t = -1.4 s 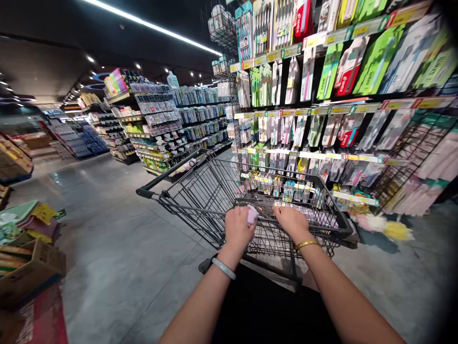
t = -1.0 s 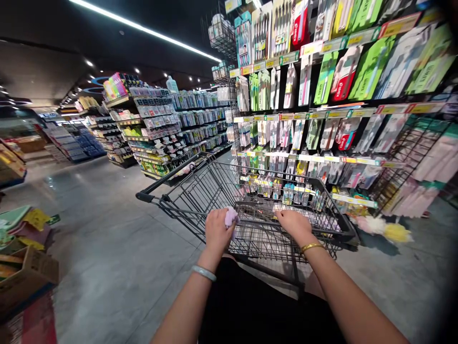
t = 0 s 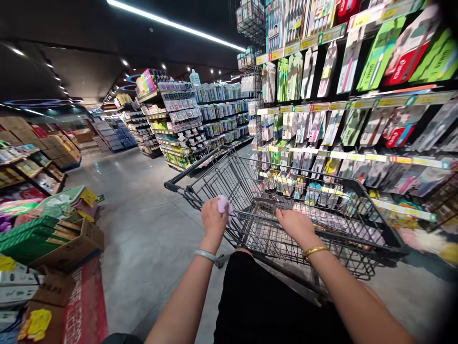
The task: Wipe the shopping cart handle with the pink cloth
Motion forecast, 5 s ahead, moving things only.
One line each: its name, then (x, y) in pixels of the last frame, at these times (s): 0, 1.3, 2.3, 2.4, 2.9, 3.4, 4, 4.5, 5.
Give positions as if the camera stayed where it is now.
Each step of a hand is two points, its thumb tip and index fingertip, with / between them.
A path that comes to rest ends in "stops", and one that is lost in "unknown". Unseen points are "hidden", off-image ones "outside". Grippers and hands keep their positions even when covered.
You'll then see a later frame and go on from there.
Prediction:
pink cloth: (223, 205) (243, 227) (256, 248) (259, 249) (271, 247) (288, 251) (319, 250) (330, 258) (340, 257)
dark wire shopping cart: (270, 210) (267, 209) (262, 208) (261, 208) (264, 206) (267, 202) stops
left hand: (227, 207)/(223, 201) (246, 228)/(241, 221) (258, 238)/(253, 237) (263, 238)/(258, 239) (273, 242)/(268, 241) (273, 220)/(296, 224) (322, 217)/(307, 221) (320, 220)/(299, 227) (318, 218)/(298, 226)
right hand: (277, 210)/(282, 223) (278, 210)/(284, 223) (278, 210)/(284, 222) (278, 210)/(284, 221) (280, 209)/(284, 221) (278, 259)/(278, 232) (325, 264)/(310, 251) (336, 270)/(323, 258) (347, 268)/(336, 254)

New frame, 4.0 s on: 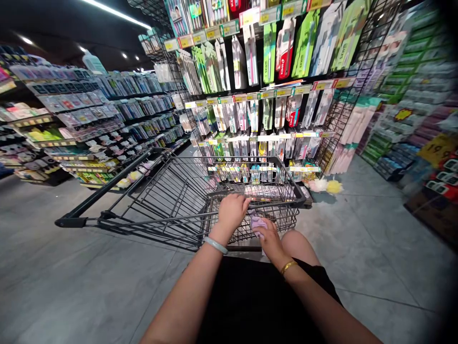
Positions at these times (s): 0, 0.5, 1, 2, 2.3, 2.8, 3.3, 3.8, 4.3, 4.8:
pink cloth: (258, 224) (267, 226) (272, 222) (291, 216) (294, 209) (298, 198) (302, 187) (277, 186) (267, 182) (269, 183)
dark wire shopping cart: (202, 204) (202, 202) (204, 201) (207, 196) (222, 190) (225, 188) (222, 187) (210, 191) (196, 198) (193, 202)
left hand: (251, 198)/(243, 204) (251, 200)/(239, 212) (250, 199)/(239, 211) (244, 204)/(240, 210) (288, 197)/(271, 206) (300, 199)/(278, 207) (293, 205)/(272, 212) (285, 215)/(264, 222) (280, 225)/(259, 230) (300, 224)/(280, 222)
right hand: (264, 233)/(252, 228) (272, 234)/(262, 229) (277, 229)/(269, 222) (297, 216)/(293, 210) unknown

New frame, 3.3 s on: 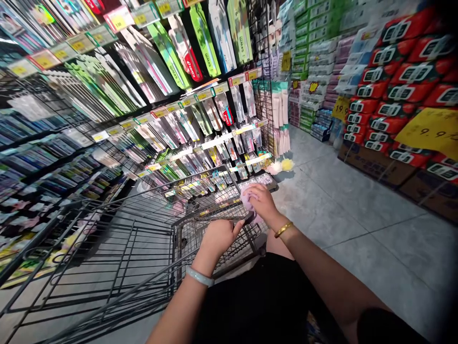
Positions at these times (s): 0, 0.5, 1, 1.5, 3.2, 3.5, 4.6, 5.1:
pink cloth: (248, 197) (226, 203) (217, 201) (219, 202) hidden (245, 213) (252, 230) (253, 229)
dark wire shopping cart: (154, 244) (135, 260) (115, 283) (113, 290) (124, 270) (128, 265) (140, 254) (147, 250)
left hand: (243, 222)/(230, 234) (237, 241)/(224, 252) (233, 258)/(220, 267) (250, 250)/(238, 245) (253, 255)/(242, 249) (252, 257)/(241, 254) (253, 252)/(241, 251) (253, 250)/(242, 249)
right hand: (252, 201)/(242, 199) (229, 205)/(226, 204) (221, 214)/(222, 216) (226, 215)/(226, 213) unknown

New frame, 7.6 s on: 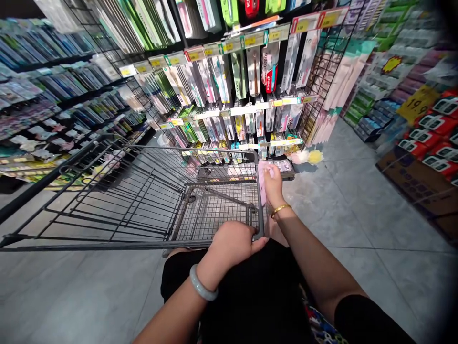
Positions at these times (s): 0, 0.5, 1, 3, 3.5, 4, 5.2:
pink cloth: (263, 178) (266, 183) (266, 199) hidden (258, 231) (229, 229) (235, 231)
dark wire shopping cart: (165, 199) (160, 203) (159, 201) (139, 217) (141, 215) (140, 213) (151, 207)
left hand: (268, 240)/(250, 240) (267, 247)/(248, 245) (265, 247)/(248, 245) (247, 257)/(227, 250) (245, 258)/(226, 251) (233, 240)/(217, 200) (232, 235)/(231, 229)
right hand: (265, 171)/(264, 168) (263, 181)/(263, 178) (264, 192)/(263, 188) unknown

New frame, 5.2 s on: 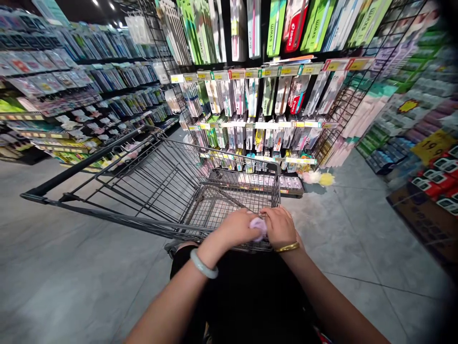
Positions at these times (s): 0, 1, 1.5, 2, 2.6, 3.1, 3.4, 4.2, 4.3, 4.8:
pink cloth: (258, 227) (234, 213) (233, 215) (255, 214) (237, 207) (234, 215) (186, 212) (148, 214) (129, 211) (123, 215)
left hand: (257, 230)/(254, 226) (235, 224)/(237, 212) (230, 227)/(235, 215) (251, 220)/(256, 213) (231, 216)/(237, 207) (230, 221)/(236, 210) (189, 221)/(194, 212) (149, 221)/(150, 212) (136, 221)/(134, 211) unknown
right hand: (269, 216)/(260, 213) (270, 202)/(263, 200) (273, 198)/(267, 197) (273, 196)/(268, 195) (259, 194)/(258, 197) (237, 198)/(237, 201) (235, 201)/(240, 207) stops

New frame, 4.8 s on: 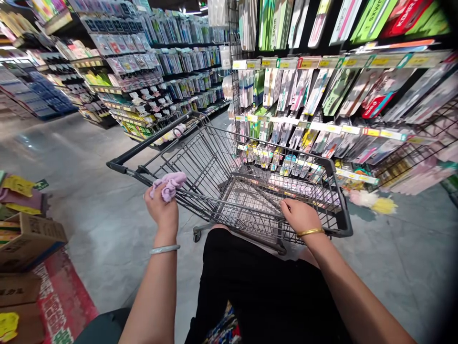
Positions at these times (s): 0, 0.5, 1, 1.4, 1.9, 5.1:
pink cloth: (180, 186) (174, 187) (193, 200) (241, 224) (250, 239) (357, 242)
dark wire shopping cart: (236, 183) (237, 185) (235, 184) (236, 185) (235, 183) (259, 178)
right hand: (283, 202)/(286, 212) (282, 203)/(284, 211) (282, 203)/(284, 211) (282, 203)/(284, 211) (283, 204)/(284, 210) (361, 242)/(360, 235)

